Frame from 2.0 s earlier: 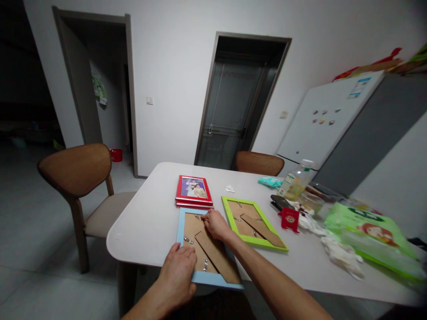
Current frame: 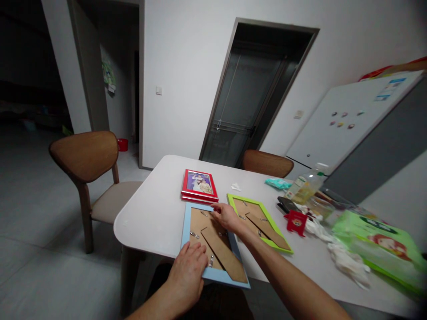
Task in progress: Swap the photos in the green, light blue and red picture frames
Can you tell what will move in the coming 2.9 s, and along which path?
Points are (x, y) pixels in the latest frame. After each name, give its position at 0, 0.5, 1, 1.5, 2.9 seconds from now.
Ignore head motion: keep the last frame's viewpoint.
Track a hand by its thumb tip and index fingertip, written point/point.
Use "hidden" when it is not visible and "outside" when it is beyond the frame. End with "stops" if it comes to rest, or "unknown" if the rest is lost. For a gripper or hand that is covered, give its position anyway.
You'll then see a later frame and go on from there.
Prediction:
left hand: (201, 282)/(210, 265) (199, 281)/(201, 265) (202, 288)/(204, 268) (211, 288)/(211, 265) (202, 277)/(208, 265)
right hand: (214, 214)/(210, 211) (231, 243)/(220, 239) (224, 238)/(216, 234) (205, 214)/(206, 216) (242, 225)/(237, 224)

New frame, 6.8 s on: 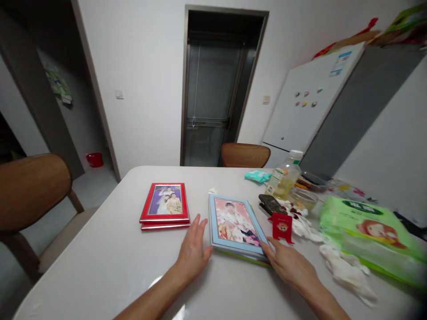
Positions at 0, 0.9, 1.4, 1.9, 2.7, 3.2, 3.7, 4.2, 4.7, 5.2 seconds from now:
green picture frame: (242, 256) (238, 267) stops
red picture frame: (165, 201) (158, 220) (158, 291) (171, 293) (167, 293) (168, 292) (165, 294) (164, 294) (157, 307) (161, 309)
brown backing board with stand: hidden hidden (147, 292) (165, 294) (163, 297) (165, 294) (163, 292) (164, 290) (160, 299) (163, 297)
purple wedding photo with cream back: (165, 200) (158, 218) hidden hidden hidden hidden hidden hidden hidden hidden
left hand: (205, 245)/(204, 219) (166, 244)/(161, 218) (112, 310)/(130, 252) (127, 306)/(134, 269) (129, 307)/(133, 270) (129, 307)/(132, 271) (129, 306)/(133, 270) (129, 306)/(133, 270) (129, 307)/(132, 271) (133, 305)/(134, 274)
right hand: (262, 241)/(265, 244) (171, 220)/(170, 213) outside outside (187, 307)/(183, 308) (186, 272)/(185, 274) (142, 273)/(145, 277) (160, 251)/(161, 245) outside (167, 309)/(164, 278)

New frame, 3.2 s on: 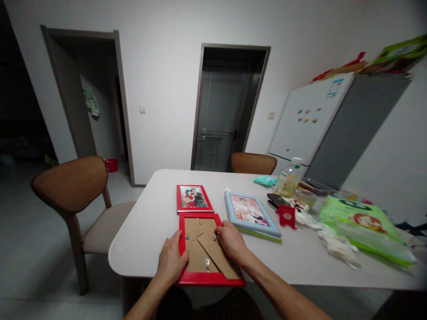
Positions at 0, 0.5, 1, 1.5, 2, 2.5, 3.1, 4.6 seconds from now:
red picture frame: (207, 247) (205, 247) (205, 247) (206, 247) (208, 248) (213, 262) (212, 249) (212, 248)
brown backing board with stand: (206, 246) (204, 246) (204, 246) (205, 246) (206, 246) (196, 235) (162, 244) (157, 244)
purple wedding photo with cream back: hidden hidden hidden hidden hidden hidden (210, 247) (182, 245)
left hand: (184, 250)/(182, 231) (184, 250)/(181, 231) (184, 250)/(182, 231) (184, 250)/(181, 232) (187, 248)/(183, 234) (181, 233)/(183, 232) (149, 239)/(146, 230) (167, 260)/(164, 248)
right hand: (219, 234)/(217, 237) (188, 234)/(189, 238) (198, 222)/(196, 220) (212, 270)/(202, 265) (211, 251)/(205, 236) (201, 239)/(197, 226) (230, 241)/(228, 225) (228, 237)/(226, 228)

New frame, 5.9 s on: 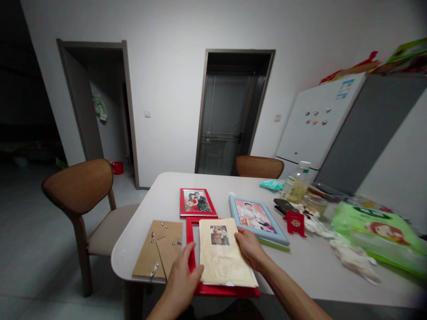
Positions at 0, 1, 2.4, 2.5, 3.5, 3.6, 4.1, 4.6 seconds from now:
red picture frame: (217, 256) (213, 254) (210, 250) stops
brown backing board with stand: (160, 249) (161, 250) (210, 248) stops
purple wedding photo with cream back: (223, 251) (213, 252) hidden hidden hidden hidden hidden hidden
left hand: (197, 265)/(194, 242) (181, 286)/(184, 259) (211, 291)/(204, 260) (211, 295)/(204, 263) (206, 289)/(203, 260) (206, 290)/(204, 262) stops
right hand: (233, 235)/(222, 228) (212, 235)/(212, 229) (226, 264)/(215, 251) (226, 265)/(216, 253) (227, 242)/(224, 245) (228, 245)/(223, 243) (219, 277)/(213, 277) (219, 278)/(211, 277)

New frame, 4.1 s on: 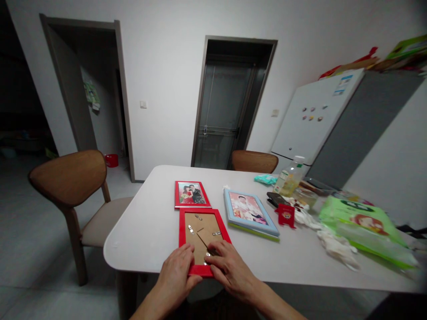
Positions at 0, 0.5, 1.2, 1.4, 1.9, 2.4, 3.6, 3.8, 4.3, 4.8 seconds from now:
red picture frame: (206, 240) (206, 241) (206, 241) (207, 244) (206, 242) (205, 240) (253, 207) (252, 204) (251, 208) (251, 208)
red picture frame: (191, 194) (191, 194) (191, 194) (191, 194) (191, 194) (191, 194) (191, 194) (192, 194) (194, 231) (192, 218)
left hand: (198, 278)/(197, 254) (198, 280)/(197, 255) (197, 278)/(198, 253) (197, 281)/(196, 252) (195, 282)/(194, 250) (203, 274)/(208, 249) (230, 210)/(226, 200) (209, 210)/(206, 201) (198, 279)/(201, 259) (183, 209)/(183, 200)
right hand: (211, 266)/(205, 266) (211, 267)/(204, 266) (190, 238)/(188, 239) (196, 222)/(194, 225) (200, 211)/(201, 215) (229, 207)/(225, 208) (266, 203)/(263, 199) (250, 200)/(246, 192) (218, 231)/(216, 220) (205, 223)/(202, 212)

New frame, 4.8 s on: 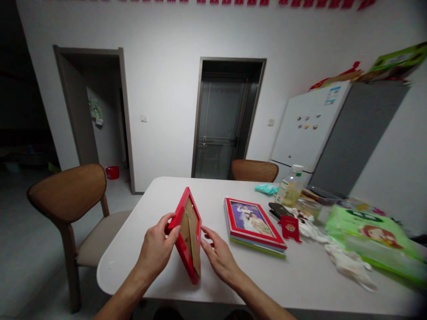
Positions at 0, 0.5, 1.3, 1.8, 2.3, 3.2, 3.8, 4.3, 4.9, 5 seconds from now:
red picture frame: (189, 234) (193, 246) (196, 248) (195, 248) (196, 248) (198, 250) (198, 251) (198, 251) (201, 251) (202, 251)
brown backing board with stand: (191, 233) (191, 244) (195, 244) (194, 246) (195, 246) (196, 248) (194, 241) (153, 249) (151, 250) (146, 249)
left hand: (178, 225)/(179, 215) (175, 272)/(173, 253) (183, 282)/(186, 266) (185, 281)/(185, 269) (183, 281)/(183, 258) (184, 281)/(184, 258) (182, 264)/(180, 244) (141, 244)/(142, 238) (147, 254)/(148, 240) (163, 262)/(165, 245)
right hand: (203, 239)/(199, 226) (200, 257)/(195, 247) (186, 260)/(182, 255) (183, 231)/(184, 232) (191, 232)/(187, 225) (205, 238)/(202, 236) (200, 244)/(198, 238) (197, 246)/(196, 236) (220, 243)/(218, 227) (219, 240)/(219, 223)

